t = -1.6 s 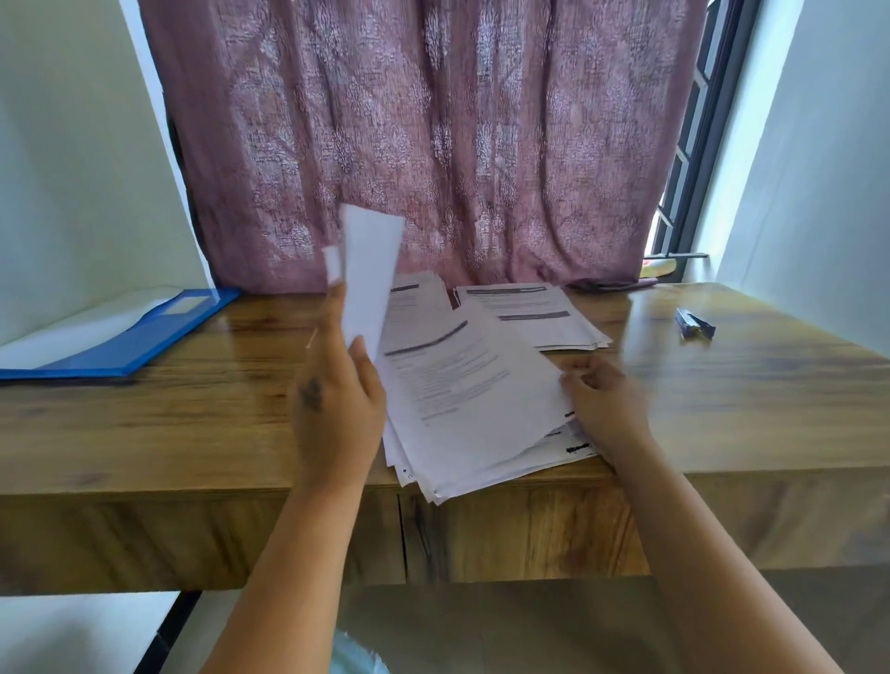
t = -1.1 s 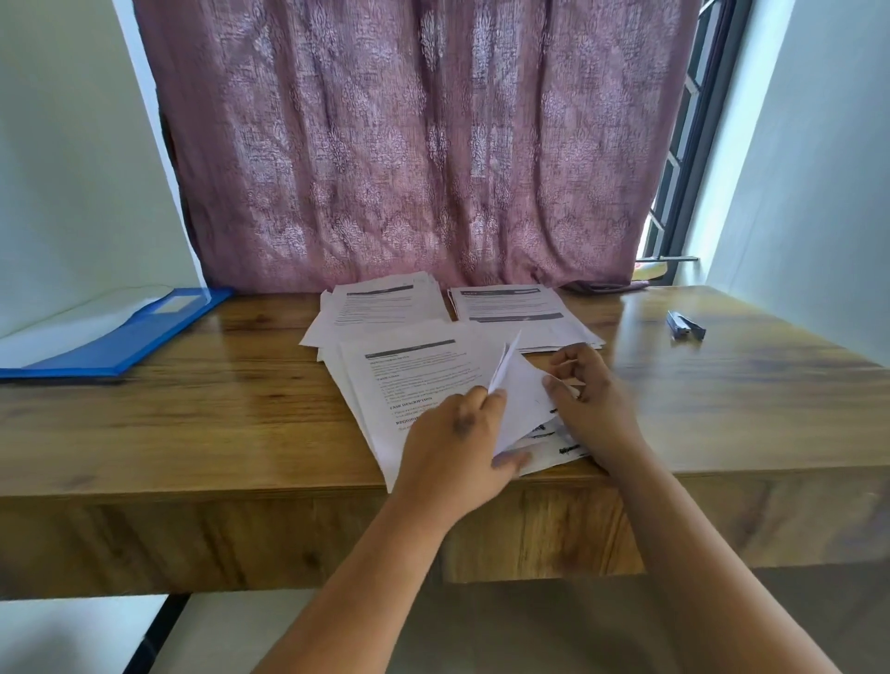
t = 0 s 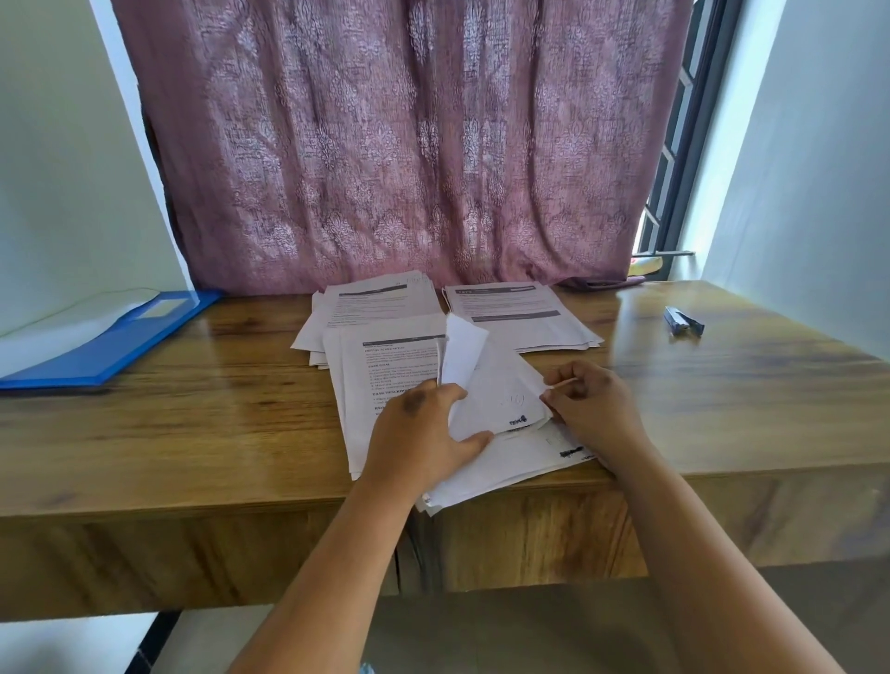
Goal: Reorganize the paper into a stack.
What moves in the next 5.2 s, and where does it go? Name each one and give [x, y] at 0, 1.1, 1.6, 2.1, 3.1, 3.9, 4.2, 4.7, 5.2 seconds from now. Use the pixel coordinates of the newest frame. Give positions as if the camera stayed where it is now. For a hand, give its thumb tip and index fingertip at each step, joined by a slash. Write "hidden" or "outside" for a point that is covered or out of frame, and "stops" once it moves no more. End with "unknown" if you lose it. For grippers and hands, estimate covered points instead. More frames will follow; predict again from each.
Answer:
stack of printed papers: [452, 403] [457, 404] [459, 406] [457, 402] [462, 404] [469, 406] [474, 397] [469, 403] [453, 397]
printed paper sheet: hidden hidden hidden hidden [509, 430] [554, 359] [597, 292] [507, 329] [441, 378]
left hand: [497, 425]/[466, 375] [508, 426]/[466, 375] [450, 387]/[449, 345] [486, 418]/[469, 382] [449, 407]/[467, 378] [475, 414]/[467, 365] [475, 411]/[461, 363] [521, 449]/[495, 422] [478, 430]/[444, 394]
right hand: [546, 392]/[547, 383] [546, 398]/[543, 384] [554, 401]/[545, 381] [577, 396]/[568, 387] [553, 413]/[571, 408] [660, 310]/[640, 299] [668, 340]/[697, 325] [599, 374]/[586, 349] [517, 395]/[516, 385]

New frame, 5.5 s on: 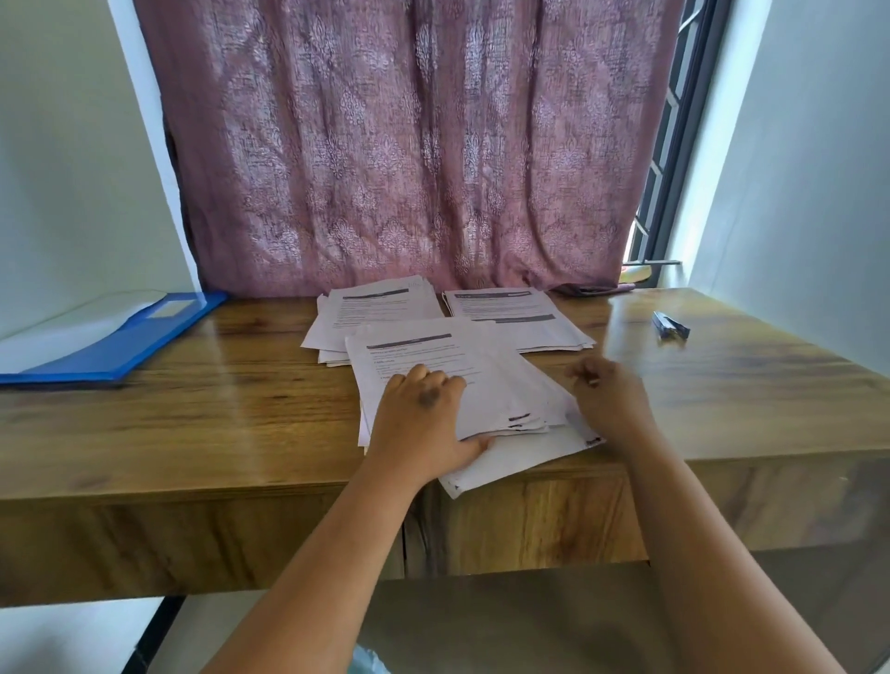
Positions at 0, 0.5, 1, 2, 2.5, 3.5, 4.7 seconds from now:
stack of printed papers: [459, 392] [465, 394] [468, 399] [479, 397] [487, 402] [479, 393] [483, 414]
left hand: [501, 425]/[467, 368] [457, 372]/[432, 324] [451, 380]/[459, 379] [476, 393]/[474, 367] [481, 379]/[474, 383] [564, 415]/[550, 398] [428, 395]/[412, 378]
right hand: [581, 380]/[564, 374] [573, 402]/[581, 386] [567, 401]/[559, 391] [590, 382]/[591, 393] [592, 363]/[577, 389] [593, 392]/[576, 385] [532, 409]/[545, 406]

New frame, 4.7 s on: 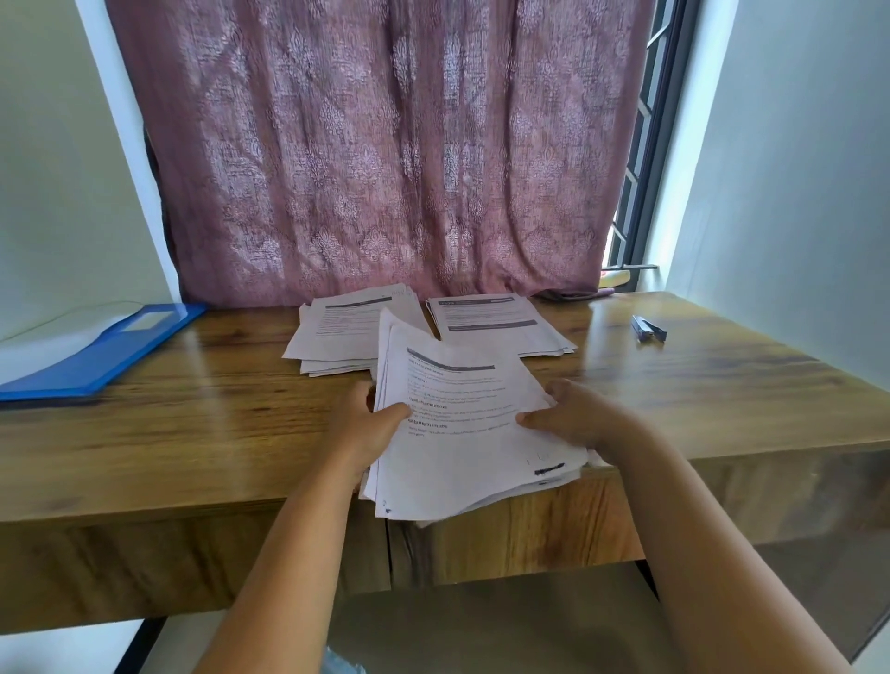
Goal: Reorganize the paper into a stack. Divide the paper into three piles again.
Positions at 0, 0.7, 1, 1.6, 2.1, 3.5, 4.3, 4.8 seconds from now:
stack of printed papers: [466, 421] [448, 323] [480, 243] [483, 310] [469, 299] [444, 305] [214, 338] [214, 345]
left hand: [410, 403]/[395, 387] [395, 349]/[370, 327] [418, 295]/[386, 249] [406, 335]/[398, 327] [428, 325]/[374, 288] [388, 379]/[379, 354] [127, 384]/[139, 379] [136, 364]/[131, 366]
right hand: [514, 415]/[527, 411] [526, 340]/[520, 321] [541, 290]/[554, 260] [538, 337]/[534, 326] [513, 336]/[531, 319] [510, 380]/[506, 371] [271, 366]/[282, 365] [252, 360]/[252, 363]

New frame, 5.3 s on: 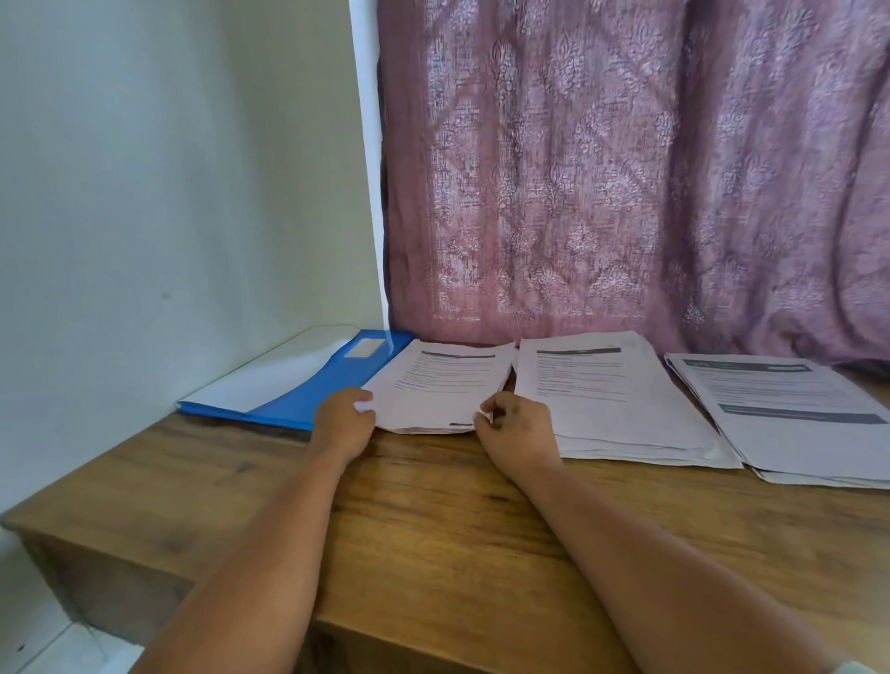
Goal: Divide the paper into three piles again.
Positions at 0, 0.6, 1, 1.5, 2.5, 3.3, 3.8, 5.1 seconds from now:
stack of printed papers: [612, 397] [612, 397] [612, 397] [612, 397] [620, 396] [677, 507] [697, 619] [696, 615]
left hand: [370, 408]/[363, 388] [386, 418]/[364, 388] [385, 416]/[356, 385] [399, 417]/[379, 374] [576, 416]/[543, 391] [593, 511]/[544, 467] [600, 532]/[513, 486] [672, 455]/[633, 395]
right hand: [480, 413]/[484, 404] [476, 430]/[475, 413] [476, 431]/[472, 414] [478, 435]/[460, 414] [652, 435]/[658, 424] [712, 444]/[733, 410] [784, 541]/[792, 492] [746, 408]/[723, 413]

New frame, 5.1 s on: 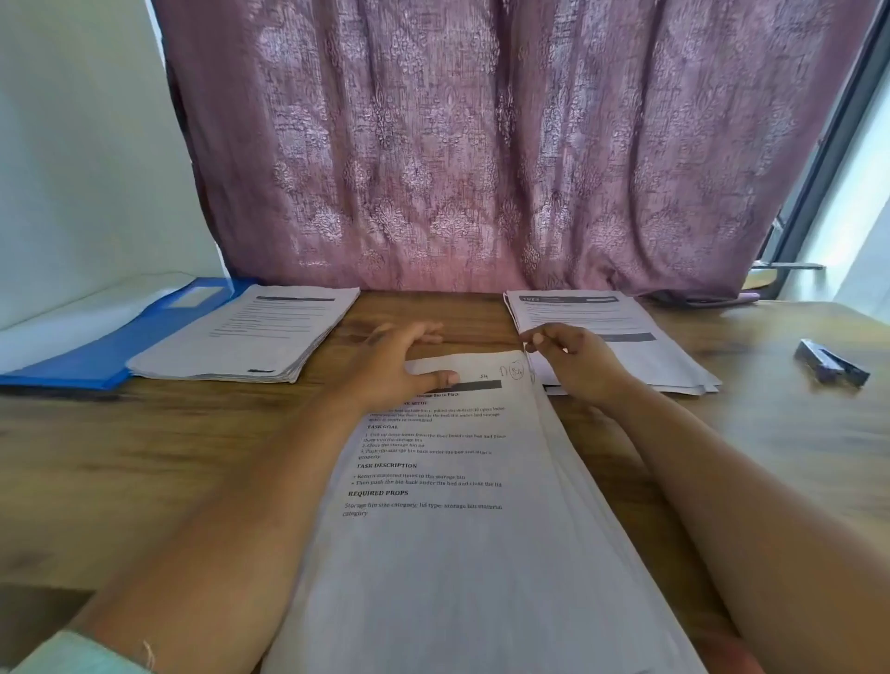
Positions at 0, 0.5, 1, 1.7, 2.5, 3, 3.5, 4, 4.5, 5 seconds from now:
stack of printed papers: [466, 514] [465, 515] [462, 514] [465, 506] [477, 516] [477, 514] [417, 572] [472, 513] [482, 507] [478, 518]
printed paper sheet: hidden hidden hidden hidden [587, 276] [598, 275] [505, 475] [495, 476] hidden hidden
left hand: [460, 377]/[442, 326] [458, 388]/[450, 331] [441, 385]/[439, 380] [433, 353]/[443, 339] [417, 346]/[424, 335] [420, 359]/[425, 340] [395, 311]/[401, 349] [401, 362]/[416, 355] [419, 370]/[440, 353] [423, 379]/[444, 363]
right hand: [535, 331]/[523, 338] [514, 359]/[519, 344] [529, 310]/[513, 333] [511, 392]/[513, 376] [639, 305]/[637, 305] [565, 357]/[566, 366] [510, 408]/[514, 372] [510, 379]/[518, 357] [523, 338]/[510, 356] [522, 385]/[529, 370]

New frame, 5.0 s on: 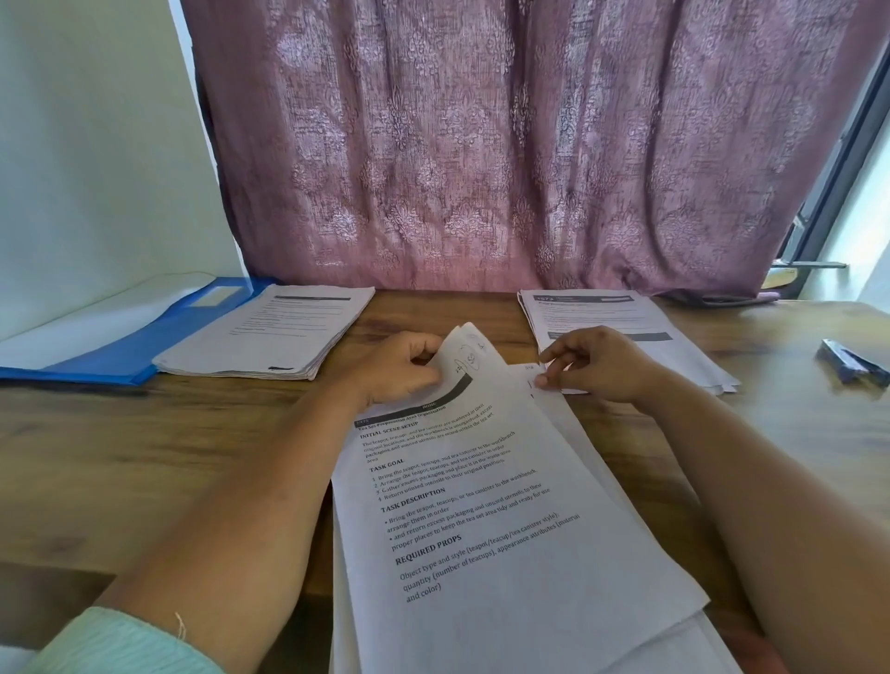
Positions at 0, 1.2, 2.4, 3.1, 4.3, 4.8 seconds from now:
densely printed paper sheet: hidden hidden hidden hidden [627, 425] [613, 382]
left hand: [439, 377]/[460, 362] [447, 399]/[462, 366] [443, 403]/[434, 381] [447, 397]/[460, 374] [452, 393]/[465, 364] [450, 392]/[464, 368]
right hand: [538, 384]/[544, 369] [535, 386]/[539, 369] [543, 339]/[539, 354] [532, 349]/[523, 349] [582, 304]/[599, 310] [605, 324]/[608, 331]

